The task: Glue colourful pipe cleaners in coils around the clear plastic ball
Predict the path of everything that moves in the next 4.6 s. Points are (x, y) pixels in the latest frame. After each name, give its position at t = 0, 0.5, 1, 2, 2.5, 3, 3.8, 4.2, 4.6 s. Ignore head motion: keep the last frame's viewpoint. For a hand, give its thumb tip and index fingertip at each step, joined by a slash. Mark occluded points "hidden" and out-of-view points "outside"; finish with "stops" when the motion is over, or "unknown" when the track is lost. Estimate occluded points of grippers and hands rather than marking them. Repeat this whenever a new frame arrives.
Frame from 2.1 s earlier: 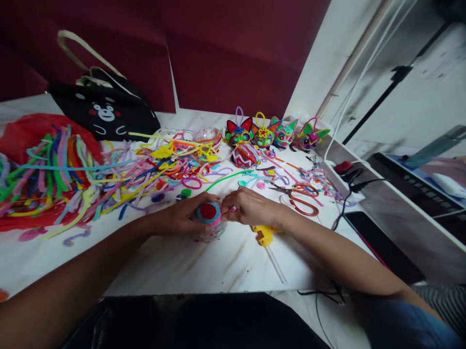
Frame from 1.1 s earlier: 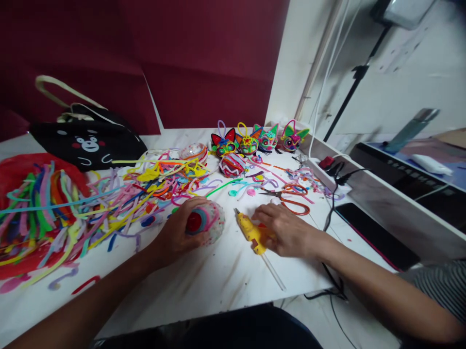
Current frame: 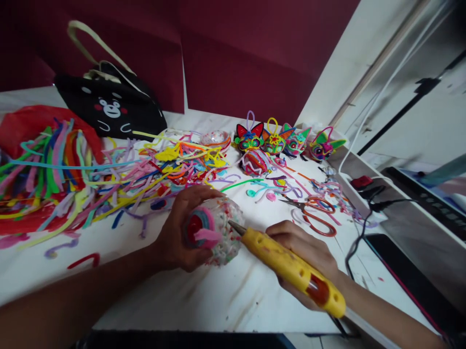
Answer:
clear plastic ball with pipe cleaner coils: (215, 231) (220, 233) (220, 236) (218, 241) (217, 241) (217, 243) (216, 242) (217, 246) (219, 248)
yellow hot glue gun: (291, 269) (275, 277) (277, 284) (281, 289) stops
left hand: (214, 251)/(217, 199) (219, 252)/(221, 203) (221, 251)/(218, 202) (219, 258)/(218, 207) (219, 256)/(216, 205) (220, 263)/(219, 207) (216, 257)/(215, 206) (222, 262)/(221, 211) (223, 271)/(226, 215)
right hand: (278, 268)/(266, 257) (272, 270)/(258, 270) (273, 275)/(261, 275) (275, 284)/(259, 276) (279, 283)/(261, 276) (277, 282)/(259, 275) (278, 286)/(259, 281) (276, 282)/(261, 281) (276, 279)/(259, 276)

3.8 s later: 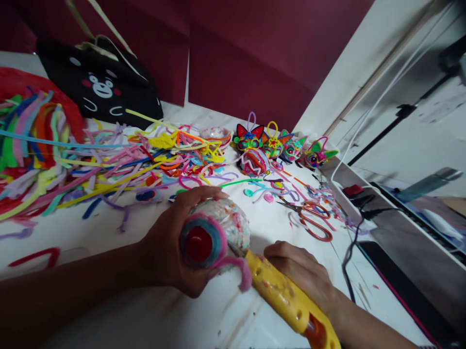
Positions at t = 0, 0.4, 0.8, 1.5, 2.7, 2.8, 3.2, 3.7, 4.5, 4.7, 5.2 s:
yellow hot glue gun: (290, 300) (288, 295) (288, 296) (289, 298) (280, 302) (281, 301) (284, 296) (286, 290) (283, 290) stops
left hand: (211, 257)/(217, 193) (219, 261)/(224, 200) (219, 273)/(231, 204) (219, 266)/(223, 199) (213, 248)/(224, 196) (212, 246)/(221, 187) (211, 251)/(222, 185) (209, 251)/(229, 206) (212, 246)/(221, 187) (215, 247)/(224, 189) (214, 249)/(222, 192)
right hand: (287, 290)/(262, 285) (285, 284)/(263, 285) (283, 281)/(261, 279) (285, 291)/(261, 284) (285, 303)/(264, 298) (287, 303)/(263, 293) (292, 294)/(265, 286) (308, 294)/(268, 280) (301, 291)/(266, 281) (294, 297)/(268, 284) (288, 288)/(267, 286)

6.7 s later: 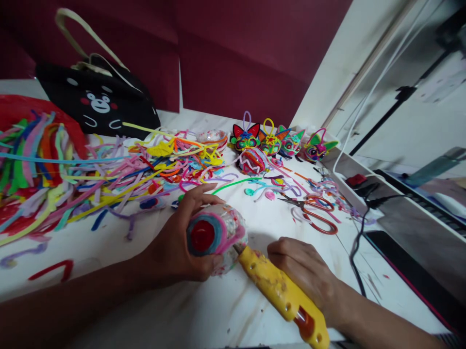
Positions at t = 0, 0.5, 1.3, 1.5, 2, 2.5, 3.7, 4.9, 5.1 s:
clear plastic ball with pipe cleaner coils: (217, 238) (219, 244) (220, 253) stops
left hand: (218, 252)/(216, 192) (223, 265)/(223, 197) (220, 281)/(231, 208) (220, 281)/(230, 205) (221, 283)/(231, 203) (221, 279)/(226, 196) stops
right hand: (290, 285)/(267, 280) (289, 278)/(269, 279) (283, 289)/(269, 280) (282, 282)/(272, 280) (283, 280)/(272, 285) (283, 280)/(274, 285) (282, 286)/(271, 284) (282, 286)/(270, 282) (279, 276)/(267, 279)

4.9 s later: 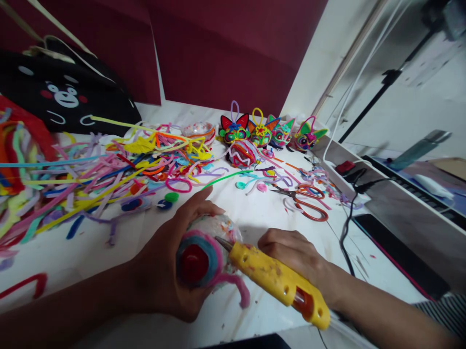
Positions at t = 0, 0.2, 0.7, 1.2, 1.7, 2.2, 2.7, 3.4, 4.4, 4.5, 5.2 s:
clear plastic ball with pipe cleaner coils: (209, 252) (209, 253) (210, 253) (208, 250) (207, 247) (205, 244) (204, 242) (204, 242) (209, 260) stops
yellow hot glue gun: (278, 281) (279, 281) (278, 279) (280, 281) (283, 285) (283, 286) (281, 291) (284, 290) (280, 286) stops
left hand: (213, 275)/(209, 192) (212, 276)/(208, 193) (212, 278)/(213, 194) (214, 273)/(206, 185) (212, 265)/(203, 181) (213, 262)/(200, 178) (214, 259)/(199, 175) (213, 258)/(198, 178) (210, 286)/(209, 196) stops
right hand: (272, 281)/(262, 276) (269, 270)/(258, 274) (268, 271)/(261, 278) (273, 275)/(265, 279) (269, 275)/(264, 281) (276, 278)/(267, 282) (279, 288)/(266, 286) (280, 280)/(266, 282) (273, 280)/(265, 282) (273, 278)/(266, 279) (277, 284)/(267, 282)

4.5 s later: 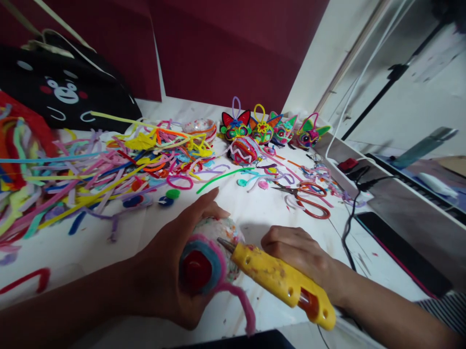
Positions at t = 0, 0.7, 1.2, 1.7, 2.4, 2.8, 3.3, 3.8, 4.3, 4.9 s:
clear plastic ball with pipe cleaner coils: (211, 256) (211, 254) (208, 244) (207, 241) (208, 244) (208, 250) (208, 246) (210, 241) (209, 242) (209, 250)
yellow hot glue gun: (282, 282) (280, 280) (285, 285) (282, 291) (284, 289) (285, 284) (281, 237) (261, 241) (267, 256) (267, 256)
left hand: (210, 281)/(212, 192) (211, 281)/(213, 190) (216, 258)/(204, 174) (207, 254)/(202, 174) (213, 255)/(204, 174) (211, 265)/(204, 177) (207, 270)/(208, 180) (210, 263)/(210, 179) (210, 265)/(215, 180) (201, 270)/(221, 186)
right hand: (275, 274)/(268, 276) (280, 280)/(268, 279) (282, 278)/(269, 280) (279, 276)/(266, 278) (278, 273)/(269, 278) (281, 275)/(270, 277) (276, 242)/(271, 236) (274, 248)/(260, 231) (241, 275)/(233, 271) (234, 243)/(234, 242)

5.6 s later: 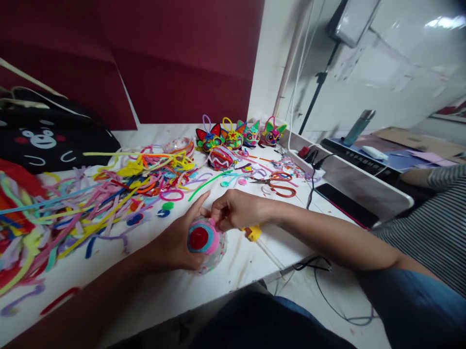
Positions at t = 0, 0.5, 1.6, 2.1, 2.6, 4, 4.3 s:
left hand: (209, 254)/(212, 190) (207, 254)/(212, 192) (208, 255)/(207, 192) (210, 253)/(207, 191) (208, 258)/(183, 206) (208, 241)/(201, 224) (206, 238)/(198, 221)
right hand: (221, 229)/(217, 229) (221, 231)/(216, 227) (219, 226)/(209, 231) (218, 227)/(208, 232) (219, 226)/(209, 231) (207, 226)/(203, 225) (205, 225)/(204, 220)

